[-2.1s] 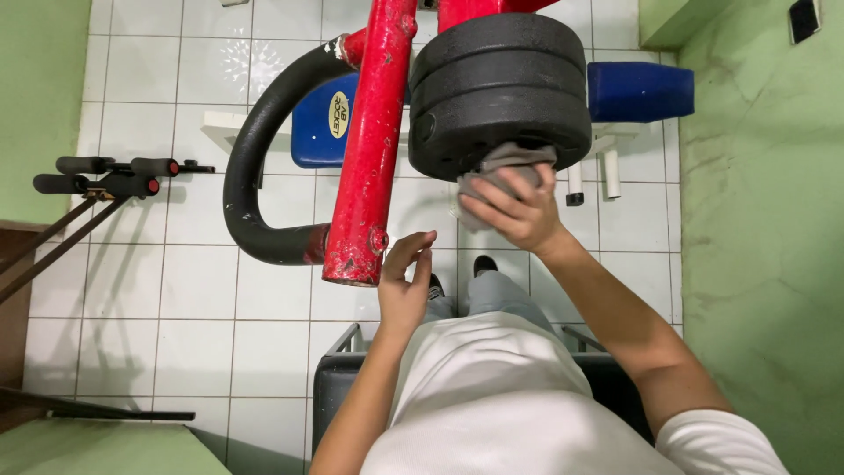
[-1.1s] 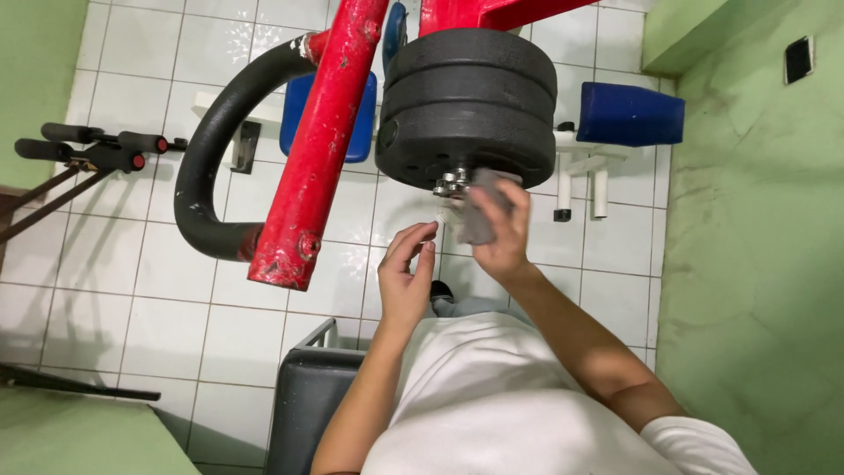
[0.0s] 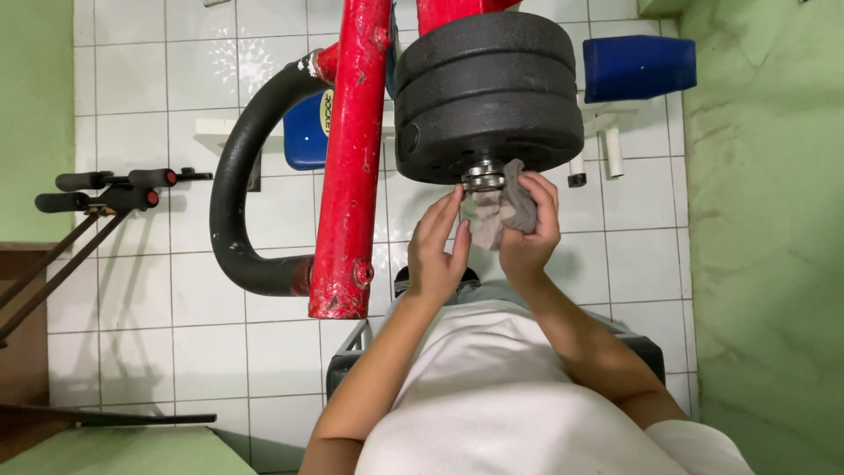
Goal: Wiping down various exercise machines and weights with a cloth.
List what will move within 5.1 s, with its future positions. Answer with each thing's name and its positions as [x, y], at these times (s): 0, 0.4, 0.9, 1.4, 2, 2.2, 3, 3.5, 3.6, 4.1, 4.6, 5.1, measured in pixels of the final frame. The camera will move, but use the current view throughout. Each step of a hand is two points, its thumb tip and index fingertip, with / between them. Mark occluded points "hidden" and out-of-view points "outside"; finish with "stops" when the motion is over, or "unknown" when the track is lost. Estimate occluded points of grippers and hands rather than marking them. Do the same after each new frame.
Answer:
gray cleaning cloth: [501, 208] [503, 213] [502, 209] [500, 211] [518, 211] [499, 208] [481, 190] [408, 152] [412, 140] [530, 140] [467, 104] [472, 92]
left hand: [466, 221]/[461, 186] [471, 227]/[461, 185] [477, 226]/[462, 185] [469, 230]/[457, 192] [471, 237]/[456, 194] [488, 239]/[466, 196] [411, 224]/[395, 194] [425, 197]/[391, 180] [432, 196]/[398, 179] [448, 182]/[427, 126] [434, 185]/[388, 156] [438, 199]/[396, 150]
right hand: [514, 194]/[516, 179] [495, 201]/[511, 188] [494, 206]/[514, 184] [498, 215]/[517, 189] [510, 212]/[534, 190] [491, 204]/[510, 177] [476, 195]/[467, 187] [412, 162]/[386, 141] [413, 144]/[388, 112] [520, 133]/[532, 98] [412, 139]/[439, 107] [411, 153]/[410, 104]

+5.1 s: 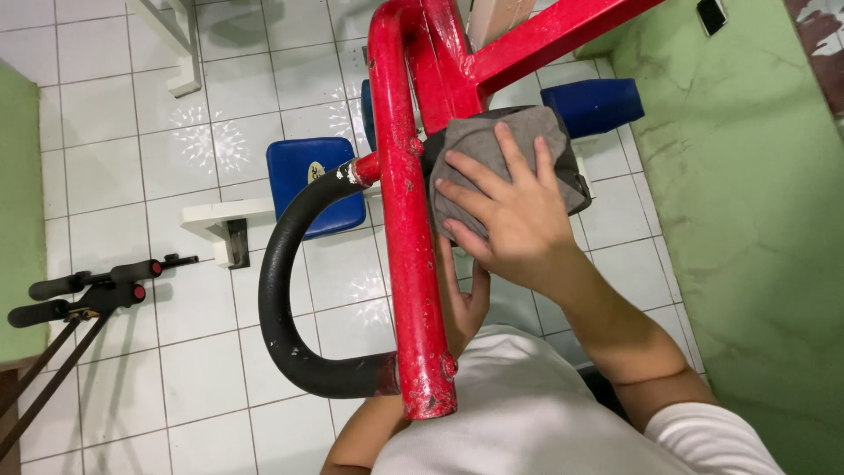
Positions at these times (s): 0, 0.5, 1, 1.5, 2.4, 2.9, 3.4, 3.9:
gray cleaning cloth: [501, 165] [554, 172] [570, 169] [531, 195] [532, 240] [517, 275] [520, 267] [551, 236]
left hand: [479, 261]/[434, 223] [504, 269]/[470, 232] [494, 270]/[464, 230] [459, 291]/[447, 302] [491, 295]/[484, 266] [537, 289]/[527, 255] [531, 293]/[501, 257] [494, 295]/[473, 262]
right hand: [451, 225]/[444, 182] [558, 178]/[551, 144] [576, 161]/[566, 136] [492, 236]/[470, 218] [507, 260]/[489, 255] [519, 281]/[512, 250] [520, 269]/[534, 242] [550, 230]/[553, 227]

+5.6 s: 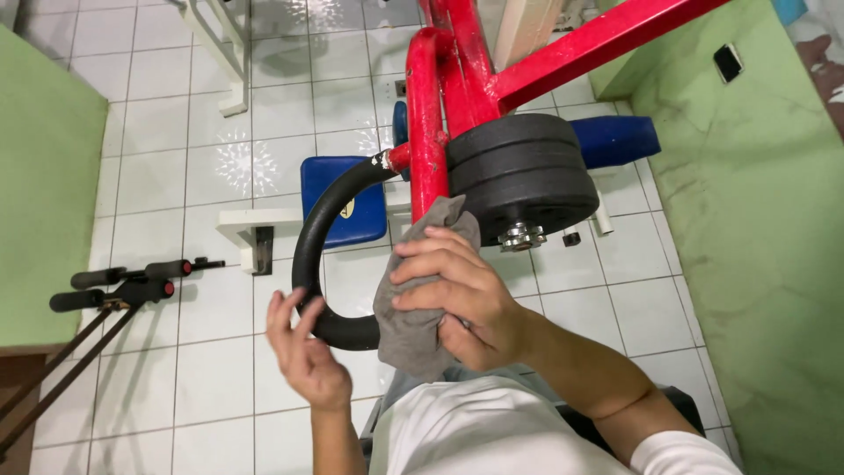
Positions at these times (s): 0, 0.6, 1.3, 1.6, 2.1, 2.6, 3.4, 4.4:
gray cleaning cloth: [419, 290] [406, 281] [399, 278] [338, 283] [306, 274] [273, 222] [317, 111] [305, 136]
left hand: [291, 327]/[295, 294] [330, 314]/[345, 317] [270, 281]/[290, 256] [258, 279]/[284, 267] [260, 218]/[269, 211] [229, 171]/[237, 166] [228, 154]/[229, 154] [231, 130]/[249, 110]
right hand: [441, 322]/[398, 307] [423, 317]/[388, 304] [356, 320]/[349, 305] [263, 314]/[284, 297] [240, 285]/[267, 274] [242, 205]/[269, 196] [311, 121]/[318, 91] [297, 156]/[315, 121]

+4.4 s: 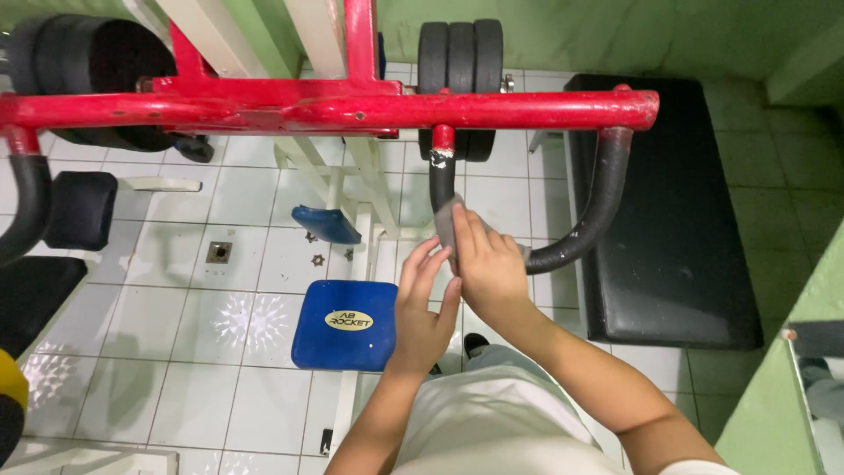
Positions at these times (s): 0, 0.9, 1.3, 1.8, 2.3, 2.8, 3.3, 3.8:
gray cleaning cloth: [452, 227] [555, 178] [573, 140] [557, 142] [566, 137] [559, 177] [551, 214] [471, 217]
left hand: [460, 277]/[452, 246] [563, 225]/[544, 207] [569, 192]/[556, 180] [579, 190]/[568, 180] [594, 179]/[578, 166] [567, 222]/[560, 206] [516, 247]/[514, 235] [422, 256]/[420, 236]
right hand: [457, 250]/[456, 202] [549, 228]/[530, 193] [555, 199]/[536, 172] [561, 193]/[537, 170] [591, 196]/[560, 169] [559, 227]/[546, 210] [513, 254]/[508, 236] [459, 238]/[447, 209]

